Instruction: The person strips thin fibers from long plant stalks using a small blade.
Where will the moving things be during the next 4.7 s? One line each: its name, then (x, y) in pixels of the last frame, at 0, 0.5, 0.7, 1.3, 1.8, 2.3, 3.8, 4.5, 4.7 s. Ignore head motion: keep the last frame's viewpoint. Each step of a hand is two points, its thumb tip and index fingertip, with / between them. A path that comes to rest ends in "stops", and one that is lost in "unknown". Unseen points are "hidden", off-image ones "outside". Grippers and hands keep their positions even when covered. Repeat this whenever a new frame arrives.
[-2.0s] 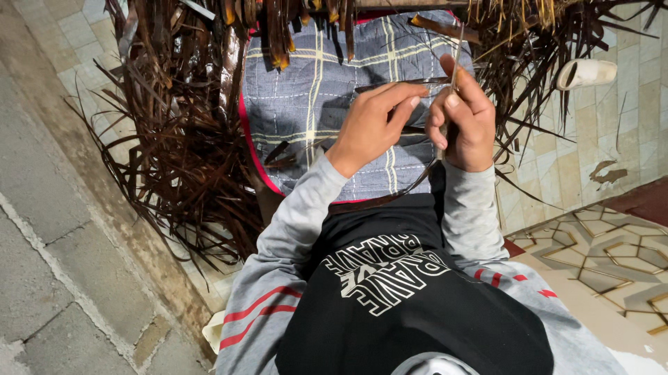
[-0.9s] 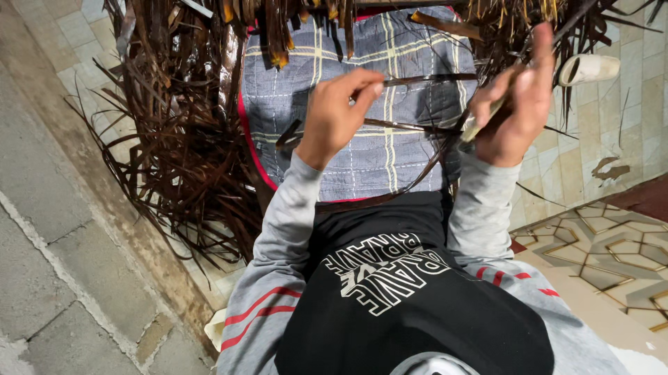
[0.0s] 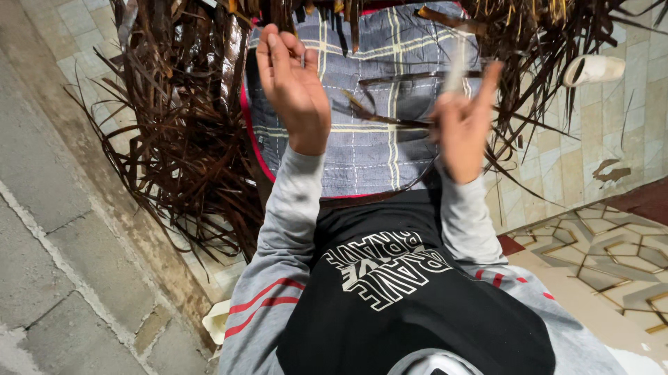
small knife with pale handle: (451, 92) (404, 105) (412, 101) (431, 103) (398, 123) (408, 115) (400, 116) (420, 101) (395, 120)
thin brown stalk with yellow tip: (324, 89) (281, 72) (357, 84) (384, 93) (390, 92) (394, 95) (392, 96) (377, 92) (381, 94)
left hand: (273, 42)/(275, 27) (266, 76)/(267, 62) (255, 88)/(231, 86) (379, 99)/(378, 96) (381, 105)/(394, 93) (388, 108)/(395, 103) (385, 108)/(387, 108) (374, 100)/(377, 95) (376, 99)/(379, 99)
right hand: (444, 99)/(477, 82) (400, 110)/(393, 99) (409, 105)/(408, 83) (425, 103)/(420, 72) (394, 128)/(396, 75) (404, 118)/(406, 73) (397, 123)/(394, 81) (413, 105)/(431, 50) (396, 122)/(397, 67)

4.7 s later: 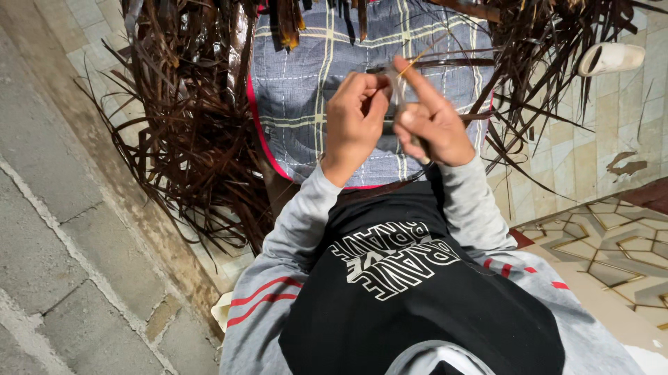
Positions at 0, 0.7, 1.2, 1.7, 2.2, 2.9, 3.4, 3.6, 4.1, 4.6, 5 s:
small knife with pale handle: (403, 110) (448, 82) (434, 98) (449, 95) outside (439, 90) (461, 90) (452, 94) (442, 96) (419, 100) (420, 100)
thin brown stalk with yellow tip: (388, 83) (393, 94) (392, 88) (392, 75) outside hidden hidden hidden hidden hidden hidden
long brown leafy stalk: hidden hidden hidden hidden hidden outside outside outside (420, 9) (414, 19) (425, 35)
left hand: (384, 88)/(387, 88) (388, 100)/(393, 97) (382, 94)/(388, 90) (367, 68)/(385, 64) outside outside outside (382, 12)/outside (419, 62)/(414, 52) (408, 73)/(411, 63) (412, 80)/(416, 78)
right hand: (404, 113)/(405, 55) (445, 86)/(445, 36) (437, 94)/(429, 58) (424, 87)/(429, 89) outside (426, 92)/(450, 50) (445, 98)/(477, 48) (437, 101)/(465, 53) (441, 100)/(443, 59) (423, 107)/(424, 63) (425, 110)/(420, 72)

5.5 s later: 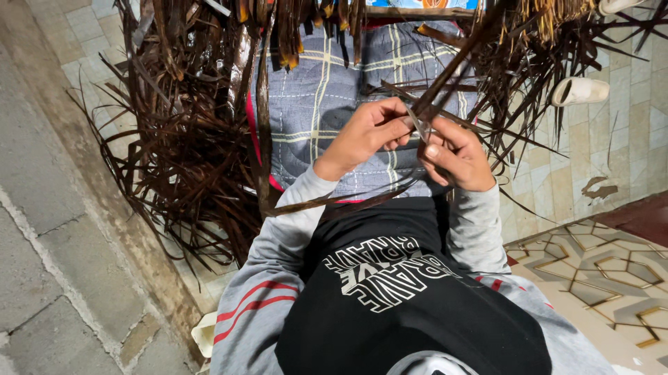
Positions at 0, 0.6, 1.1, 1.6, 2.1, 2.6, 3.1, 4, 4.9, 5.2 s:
small knife with pale handle: (425, 139) (484, 102) (421, 140) (424, 148) (426, 141) (432, 129) (482, 124) (451, 112) (446, 109) (471, 100)
long brown leafy stalk: (438, 89) (446, 107) (443, 107) (440, 114) (446, 116) (436, 105) (446, 114) (426, 90) (382, 95) (362, 99)
left hand: (413, 122)/(409, 127) (409, 138)/(405, 140) (417, 128)/(414, 129) (412, 137)/(403, 142) (417, 137)/(409, 141) (406, 143)/(398, 148) (375, 157)/(367, 166) (376, 105)/(390, 113) (388, 100)/(399, 101) (365, 103)/(377, 111)
right hand: (429, 150)/(417, 114) (476, 112)/(481, 77) (419, 144)/(413, 124) (422, 157)/(417, 118) (424, 145)/(415, 128) (432, 134)/(424, 104) (497, 99)/(497, 64) (450, 100)/(446, 94) (446, 108)/(445, 92) (477, 100)/(473, 68)

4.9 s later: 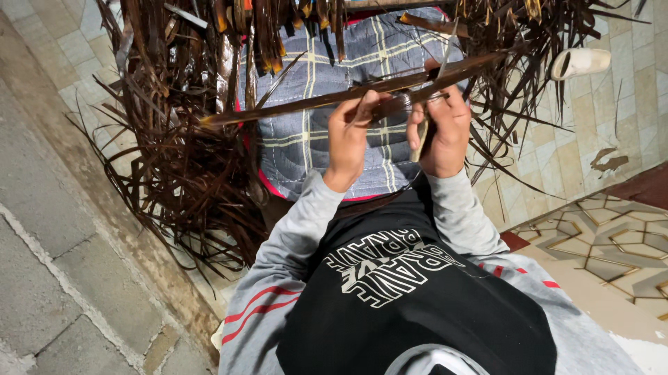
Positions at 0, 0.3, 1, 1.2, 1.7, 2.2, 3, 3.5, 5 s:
small knife with pale handle: (431, 99) (456, 87) (432, 103) (402, 114) (506, 77) (395, 135) (397, 133) (403, 136) (443, 114)
long brown leafy stalk: (365, 92) (346, 97) (339, 64) (383, 85) (429, 72) (410, 63) (459, 69) (455, 72) (468, 76)
left hand: (371, 96)/(384, 96) (349, 102)/(363, 108) (344, 80)/(341, 64) (380, 96)/(377, 81) (303, 110)/(342, 135) (378, 118)/(376, 107) (385, 115)/(384, 121) (390, 126)/(389, 127) (389, 128)/(391, 134)
right hand: (431, 98)/(429, 82) (462, 87)/(456, 55) (429, 114)/(425, 86) (404, 112)/(391, 73) (519, 67)/(501, 26) (405, 140)/(383, 96) (398, 143)/(387, 110) (405, 145)/(395, 112) (437, 121)/(428, 83)

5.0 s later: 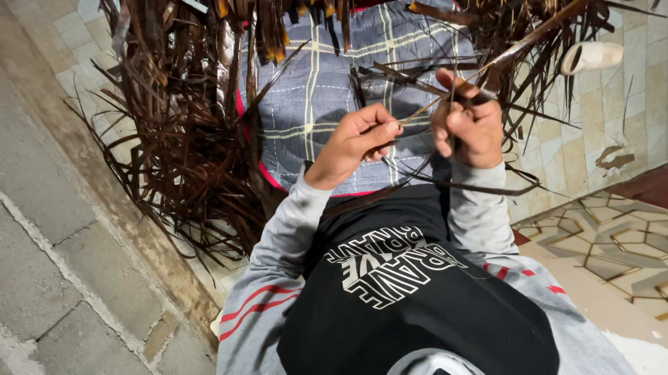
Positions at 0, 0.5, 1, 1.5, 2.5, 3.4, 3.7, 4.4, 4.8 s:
small knife with pale handle: (452, 109) (405, 127) (419, 119) (487, 101) (437, 97) (540, 79) (551, 83) (488, 75) (520, 68)
long brown leafy stalk: (480, 71) (454, 75) (462, 74) (482, 90) (465, 76) (469, 88) (469, 67) (443, 77) (461, 83)
left hand: (395, 124)/(396, 130) (394, 118)/(397, 129) (393, 116)/(394, 123) (371, 132)/(362, 143) (394, 97)/(405, 104) (361, 105)/(366, 110) (347, 81)/(356, 84) (366, 109)/(372, 94) (394, 138)/(399, 132)
right hand: (445, 117)/(438, 76) (409, 138)/(399, 112) (415, 127)/(406, 98) (496, 89)/(488, 65) (428, 104)/(428, 76) (540, 82)/(547, 48) (576, 75)/(579, 48) (506, 54)/(503, 20) (532, 57)/(548, 21)

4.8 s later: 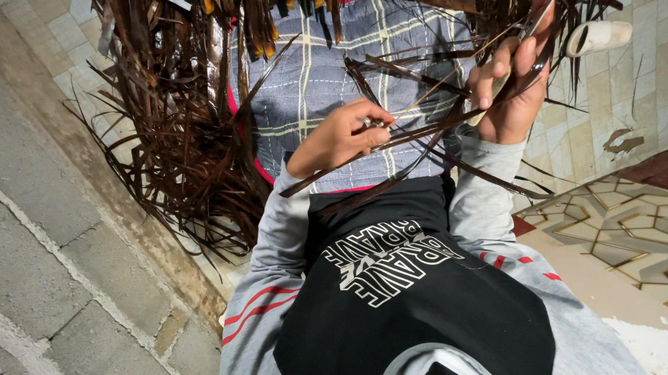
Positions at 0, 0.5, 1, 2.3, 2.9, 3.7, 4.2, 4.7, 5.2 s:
small knife with pale handle: (517, 54) (415, 105) (441, 95) (504, 82) (497, 77) (395, 92) (416, 96) (421, 76) (394, 94)
long brown leafy stalk: (454, 73) (410, 89) (427, 75) (438, 70) (422, 72) (349, 57) (387, 76) (403, 63) (386, 76)
left hand: (387, 132)/(393, 125) (384, 109)/(387, 114) (379, 113)/(382, 118) (335, 116)/(336, 123) (325, 118)/(323, 124) (365, 70)/(364, 61) (378, 93)/(375, 89) (406, 137)/(404, 122) (376, 88)/(383, 81)
right hand: (528, 42)/(545, 4) (411, 111)/(395, 70) (432, 89)/(416, 72) (514, 61)/(512, 17) (505, 56)/(495, 22) (392, 101)/(390, 54) (414, 85)/(400, 55) (416, 81)/(413, 45) (390, 101)/(384, 62)

